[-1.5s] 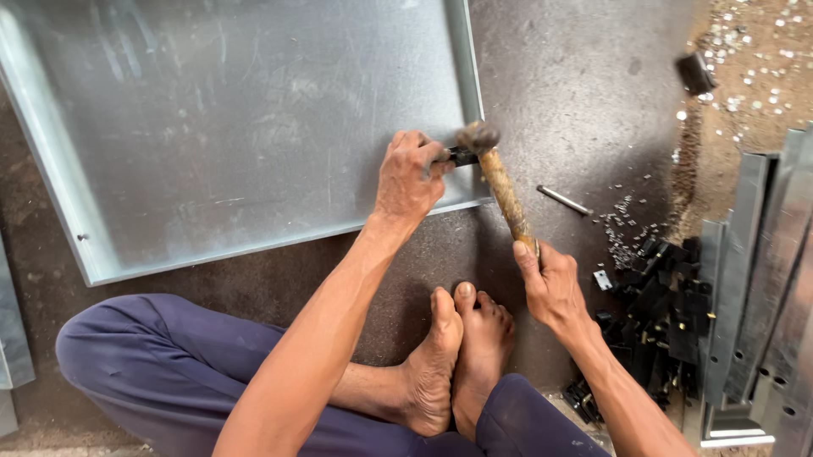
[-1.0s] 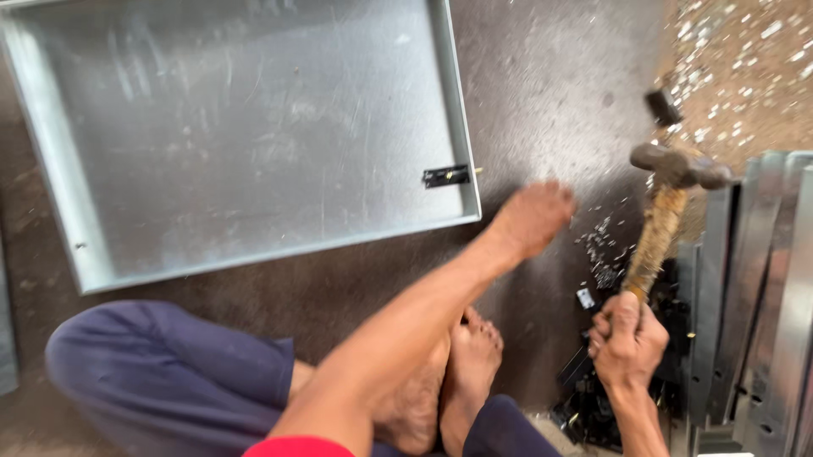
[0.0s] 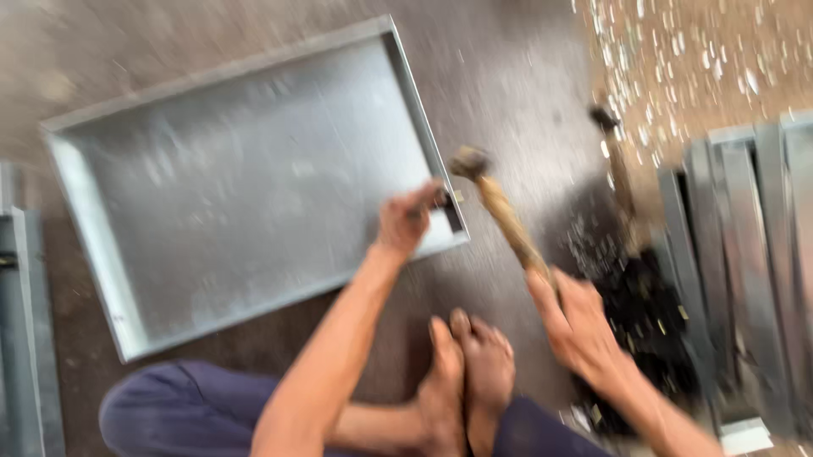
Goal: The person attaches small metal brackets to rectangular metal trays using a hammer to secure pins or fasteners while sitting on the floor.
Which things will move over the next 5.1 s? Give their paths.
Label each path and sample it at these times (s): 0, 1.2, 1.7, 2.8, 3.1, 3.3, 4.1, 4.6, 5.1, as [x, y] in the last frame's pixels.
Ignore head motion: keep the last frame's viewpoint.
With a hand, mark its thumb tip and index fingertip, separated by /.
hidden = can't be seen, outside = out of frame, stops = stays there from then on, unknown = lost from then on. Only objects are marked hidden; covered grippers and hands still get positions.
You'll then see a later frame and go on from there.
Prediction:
rectangular metal tray: [254, 188] [254, 188] [254, 188] [254, 188] [254, 188] [254, 188] [240, 189] [234, 178] [261, 200]
wooden-handled hammer: [508, 222] [566, 216] [541, 199] [551, 281] [523, 293] stops
black latch bracket with brass pin: [446, 203] [446, 203] [446, 203] [456, 193] [459, 191] [445, 199] [428, 184] [424, 179] [445, 155]
thin steel punch: [438, 197] [574, 289] stops
short dark metal cylinder: [603, 117] [511, 91] [433, 166] [480, 210] [559, 341] stops
small grey steel tool: hidden hidden [406, 189] [432, 207] [410, 206] [398, 213] [366, 246] [385, 247] [382, 244]
left hand: [436, 185]/[442, 174] [515, 118]/[514, 89] [437, 175]/[446, 155] [446, 209]/[451, 185] [435, 210]/[426, 192] [424, 217]/[417, 199] [393, 247]/[382, 246] [405, 243]/[391, 236] [414, 231]/[394, 223]
right hand: [534, 269]/[546, 288] [563, 292]/[562, 311] [567, 269]/[561, 293] [562, 331]/[577, 338] [588, 243]/[597, 227] [586, 239]/[590, 235] [469, 248]/[465, 234] [516, 265]/[523, 253] [433, 206]/[438, 196]

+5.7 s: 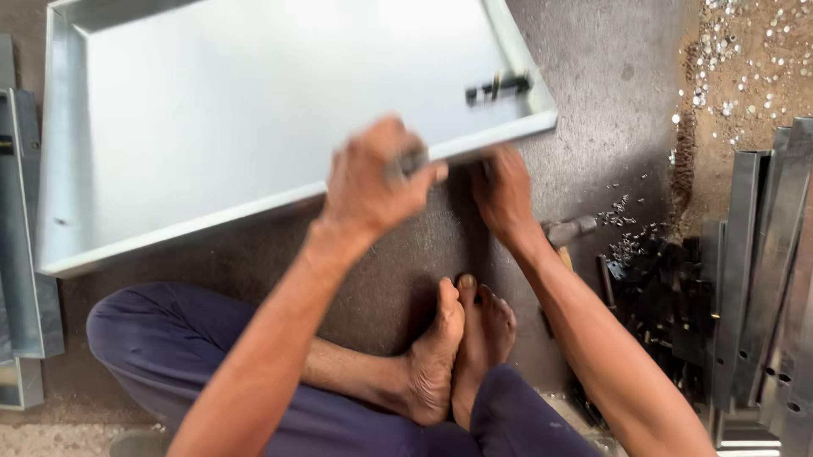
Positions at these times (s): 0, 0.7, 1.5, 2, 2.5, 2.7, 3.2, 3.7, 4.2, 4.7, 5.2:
rectangular metal tray: [286, 108] [283, 110] [300, 117] [299, 121] [294, 100] [294, 100] [294, 100] [294, 100] [310, 75] outside [278, 109]
wooden-handled hammer: [565, 260] [582, 278] [531, 222] [538, 218] [535, 207] [636, 169] [765, 234] [574, 162] [563, 168] stops
black latch bracket with brass pin: [497, 89] [495, 130] [495, 130] [495, 130] [495, 130] [495, 130] [495, 130] [495, 130] [522, 102] [333, 69] [72, 24]
left hand: [437, 177]/[417, 172] [451, 209]/[436, 203] [455, 211]/[443, 209] [454, 217]/[446, 208] [488, 124]/[472, 113] [484, 134]/[468, 118] [481, 129]/[472, 113] [487, 113]/[460, 98] [417, 178]/[404, 174] unknown
right hand: [478, 167]/[477, 153] [579, 298]/[600, 293] [546, 271]/[539, 296] [545, 271]/[540, 290] [555, 258]/[548, 277] [600, 261]/[583, 276] [626, 239]/[611, 245] [579, 210]/[587, 224] [518, 216]/[531, 196] [653, 125]/[643, 128] [385, 236]/[386, 221]

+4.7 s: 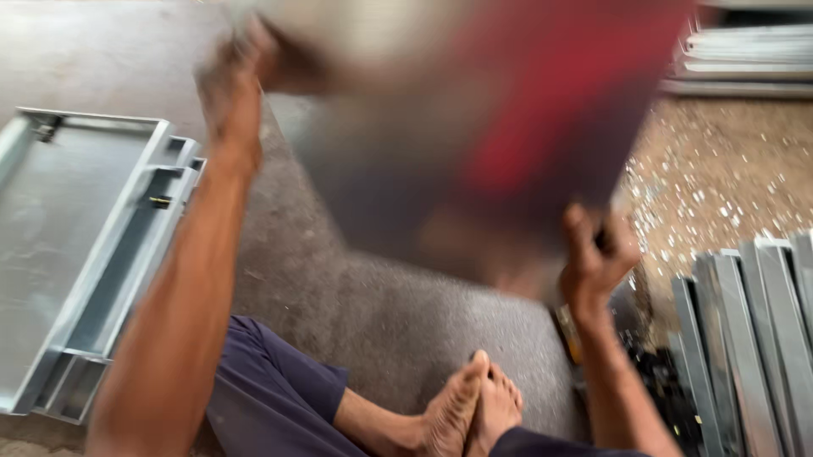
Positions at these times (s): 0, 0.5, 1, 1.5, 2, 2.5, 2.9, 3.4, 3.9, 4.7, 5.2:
rectangular metal tray: [464, 114] [378, 214] [375, 205] stops
wooden-handled hammer: [568, 333] [568, 333] [568, 333] [568, 333] [568, 333] [568, 333] [568, 333] [568, 333] [550, 276] [507, 230] [603, 272]
black latch bracket with brass pin: [420, 191] [318, 156] [326, 153] [309, 142] stops
black latch bracket with brass pin: hidden hidden hidden hidden [447, 213] [464, 183] [477, 182] [482, 185] [483, 184] [481, 187] [489, 170]
small grey steel tool: hidden hidden hidden hidden hidden [434, 191] [447, 193] [453, 198] [454, 195] hidden hidden
right hand: [565, 213]/[566, 222] [432, 290]/[434, 280] [613, 393]/[634, 389] [603, 355]/[605, 338] [575, 291]/[584, 289] [532, 210]/[531, 205] [493, 194]/[500, 187] [490, 205]/[498, 201] [556, 293]/[572, 296] [520, 247]/[521, 273] [600, 295]/[590, 319]

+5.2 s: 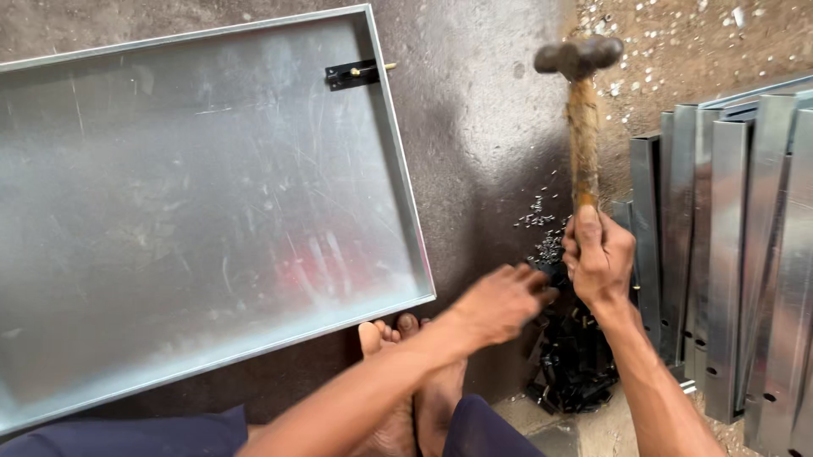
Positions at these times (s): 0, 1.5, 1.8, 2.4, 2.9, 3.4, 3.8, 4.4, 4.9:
wooden-handled hammer: [583, 142] outside outside [530, 170] [538, 217] [497, 181] [547, 119] [491, 48] [550, 92]
black latch bracket with brass pin: [352, 75] [352, 75] [352, 75] [352, 75] [352, 75] [352, 75] [352, 75] [352, 75] [359, 25]
thin steel punch: hidden outside outside [501, 6] stops
short dark metal cylinder: [540, 292] [540, 292] [540, 292] [506, 260] [461, 218] outside outside outside [451, 102]
left hand: [520, 301]/[543, 289] [355, 7]/outside [344, 11]/outside [473, 219]/[489, 210] [457, 242]/[460, 217] [368, 9]/outside [369, 14]/outside outside [355, 48]/[343, 22]
right hand: [587, 208]/[570, 235] [503, 88]/[497, 135] [498, 114]/[501, 156] [551, 218]/[552, 249] [555, 267]/[555, 293] [514, 238]/[508, 268] [521, 129]/[516, 170] [498, 105]/[508, 156] [565, 164]/[587, 150]

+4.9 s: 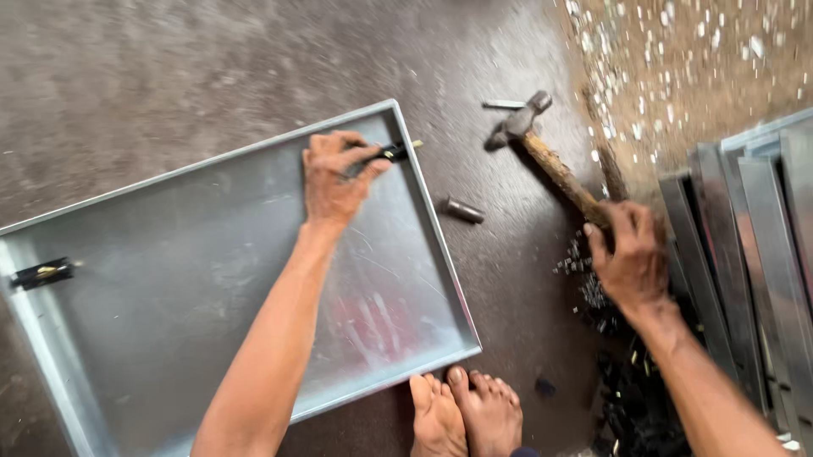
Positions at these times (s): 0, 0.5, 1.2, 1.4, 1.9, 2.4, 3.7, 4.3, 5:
rectangular metal tray: [229, 292] [229, 292] [181, 349] [201, 380] [266, 301] [276, 295] stops
wooden-handled hammer: [559, 171] [577, 206] [577, 206] [577, 206] [548, 172] [448, 206] [477, 199] [442, 179] [492, 174]
black latch bracket with brass pin: [43, 273] [43, 273] outside outside [96, 289] stops
black latch bracket with brass pin: [391, 154] [388, 165] [329, 220] [353, 222] [387, 154] [387, 154] [387, 154] [387, 154] [381, 160]
small grey steel tool: [354, 168] [343, 248] [319, 415] outside [365, 387] hidden hidden hidden hidden
left hand: [390, 170]/[378, 153] [379, 230]/[366, 207] [235, 430]/[193, 438] outside [386, 371]/[367, 378] [387, 153]/[343, 110] [395, 154]/[354, 115] [389, 145]/[342, 89] [386, 143]/[360, 129]
right hand: [587, 229]/[606, 213] [586, 286]/[590, 278] [390, 223]/[388, 202] [470, 194]/[477, 168] [562, 200]/[583, 195] [490, 257]/[495, 268] [498, 262]/[502, 278] [495, 235]/[493, 263] [528, 217]/[545, 225]

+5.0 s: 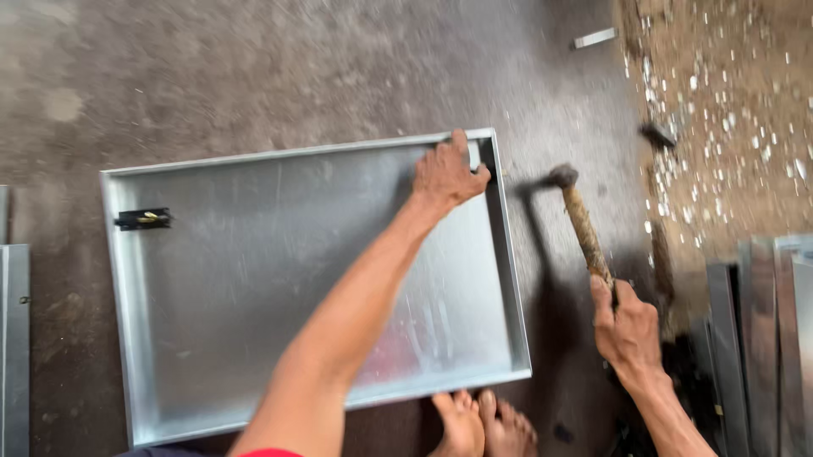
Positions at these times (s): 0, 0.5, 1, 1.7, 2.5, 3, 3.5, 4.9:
rectangular metal tray: [315, 282] [351, 263] [10, 214] outside outside hidden hidden hidden
wooden-handled hammer: [583, 231] [556, 294] stops
black latch bracket with brass pin: [144, 218] [170, 184] hidden hidden hidden hidden hidden hidden
black latch bracket with brass pin: [496, 185] [497, 188] [176, 225] outside hidden hidden hidden hidden
rectangular metal tray: hidden hidden hidden hidden hidden outside outside [283, 337]
left hand: [479, 172]/[457, 151] [395, 453]/[403, 456] outside outside [103, 408]/[104, 403] outside [619, 400]/[621, 274] outside/[488, 446]
right hand: [598, 282]/[608, 295] [454, 430]/[461, 413] outside [243, 430]/[227, 427] [693, 400]/[693, 375] outside outside [644, 428]/[642, 432]

